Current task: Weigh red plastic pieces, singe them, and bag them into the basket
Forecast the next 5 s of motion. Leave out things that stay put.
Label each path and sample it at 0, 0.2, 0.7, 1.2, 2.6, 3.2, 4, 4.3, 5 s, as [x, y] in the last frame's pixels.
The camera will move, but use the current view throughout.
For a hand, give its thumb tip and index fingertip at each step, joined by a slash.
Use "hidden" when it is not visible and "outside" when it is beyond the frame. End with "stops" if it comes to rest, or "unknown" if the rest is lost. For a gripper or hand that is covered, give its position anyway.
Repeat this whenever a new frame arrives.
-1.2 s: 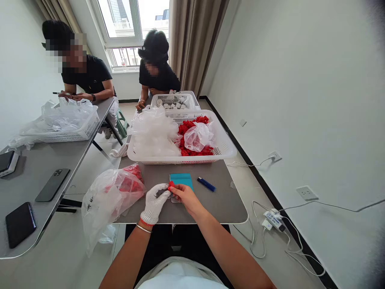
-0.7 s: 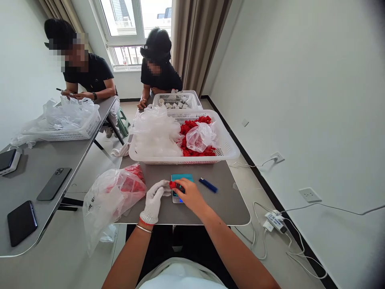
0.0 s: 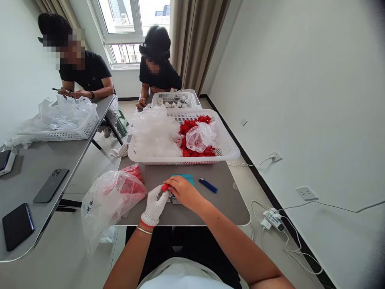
small red plastic piece: [165, 188] [168, 188] [166, 186] [162, 184] [157, 190] [170, 211] [184, 201] hidden hidden
thin translucent plastic bag: hidden hidden hidden [180, 134] [183, 193] [190, 194] [196, 194] [190, 198] [194, 218]
left hand: [168, 191]/[169, 187] [167, 190]/[167, 182] [166, 187]/[166, 183] [163, 185]/[164, 180] [158, 192]/[160, 189] [170, 208]/[173, 201] [184, 205]/[183, 184] [179, 208]/[190, 196] unknown
right hand: [170, 186]/[164, 185] [171, 189]/[164, 183] [163, 146]/[160, 145] [185, 134]/[189, 126] [211, 185]/[211, 195] [213, 185]/[207, 194] [224, 187]/[217, 199] [203, 199]/[201, 202] [195, 200]/[196, 202]

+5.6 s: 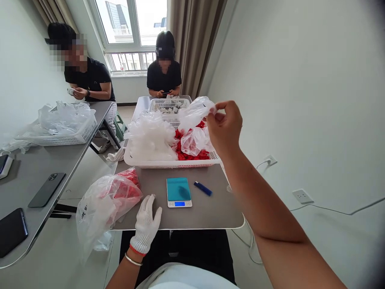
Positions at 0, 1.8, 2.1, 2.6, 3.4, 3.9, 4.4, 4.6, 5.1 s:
small red plastic piece: hidden [158, 198] [178, 185] [180, 185] [180, 185] [173, 199] [168, 188] [167, 178] [172, 174]
thin translucent plastic bag: [196, 114] [191, 141] stops
blue lighter: [203, 188] [203, 188] [203, 188] [203, 188] [203, 188] [203, 188] [201, 186] [200, 182] [192, 172]
right hand: [207, 113]/[206, 115] [157, 201]/[152, 193] [179, 187]/[175, 182] [206, 186]/[206, 179] [182, 188]/[181, 184] [177, 197]/[175, 198] [196, 184]/[196, 178] [201, 183]/[199, 180] [189, 170]/[189, 175]

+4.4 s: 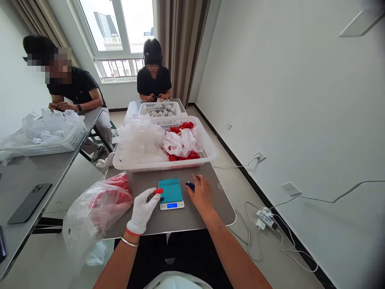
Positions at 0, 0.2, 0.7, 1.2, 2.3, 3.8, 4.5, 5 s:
small red plastic piece: [159, 191] [158, 180] [162, 176] [162, 178] [163, 180] [164, 177] [166, 183] [163, 178]
blue lighter: [191, 185] [190, 182] [182, 172] [181, 173] [176, 181] [171, 188] [174, 184] [178, 177]
left hand: [159, 194]/[159, 189] [157, 184]/[156, 179] [162, 179]/[162, 174] [163, 180]/[162, 176] [165, 183]/[165, 179] [164, 183]/[165, 177] [167, 186]/[166, 180] [162, 180]/[160, 179]
right hand: [187, 184]/[187, 178] [193, 183]/[190, 180] [179, 171]/[180, 176] [179, 174]/[177, 172] [177, 177]/[179, 186] [168, 185]/[164, 177] [169, 183]/[165, 182] [177, 174]/[183, 185]

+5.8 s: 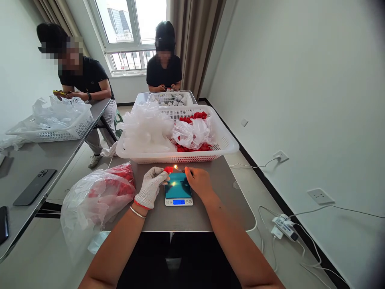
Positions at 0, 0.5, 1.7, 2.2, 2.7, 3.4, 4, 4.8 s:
small red plastic piece: [168, 170] [169, 170] [172, 176] [175, 175] [178, 170] [173, 176] [164, 175] [152, 174]
blue lighter: [185, 170] [184, 173] [200, 174] stops
left hand: [167, 171]/[165, 173] [168, 172]/[165, 174] [170, 174]/[167, 169] [172, 176]/[173, 175] [168, 174]/[171, 171] [170, 176]/[169, 166] [162, 170]/[163, 170] [151, 167]/[160, 170]
right hand: [186, 168]/[188, 180] [185, 169]/[188, 181] [176, 174]/[175, 172] [175, 176]/[174, 174] [179, 172]/[177, 169] [175, 177]/[170, 172] [146, 138]/[146, 133] [176, 165]/[180, 162]

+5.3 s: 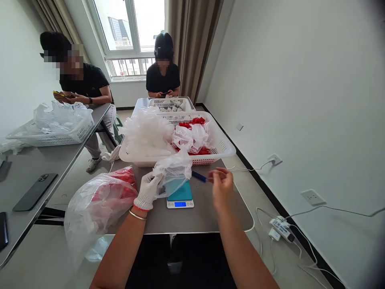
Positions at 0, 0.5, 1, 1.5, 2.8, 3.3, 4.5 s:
small red plastic piece: hidden hidden hidden hidden [164, 189] [186, 192] hidden
thin translucent plastic bag: [173, 172] [184, 177] [179, 184] [178, 180] [184, 182] [186, 199] [194, 207]
left hand: [163, 173]/[162, 180] [167, 177]/[167, 184] [174, 185]/[169, 196] [168, 179]/[167, 190] [176, 190]/[184, 182] [182, 195]/[194, 179] [189, 210]/[193, 211]
right hand: [208, 169]/[214, 168] [223, 169]/[223, 168] [185, 180]/[181, 175] [178, 193]/[176, 185] [185, 197]/[191, 175] [194, 198]/[194, 176] [219, 190]/[214, 197]

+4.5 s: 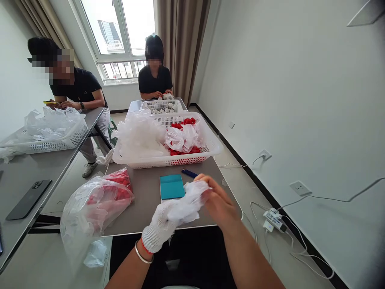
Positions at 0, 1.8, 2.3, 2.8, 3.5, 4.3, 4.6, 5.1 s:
small red plastic piece: hidden hidden hidden [150, 198] [172, 182] [172, 182] [170, 180] [163, 176]
thin translucent plastic bag: [186, 204] [189, 135] stops
left hand: [181, 207]/[185, 208] [153, 186]/[152, 180] [153, 187]/[152, 181] [154, 185]/[153, 180] [155, 175]/[155, 176] [156, 175]/[159, 174] [166, 183]/[166, 177] [162, 180]/[161, 174]

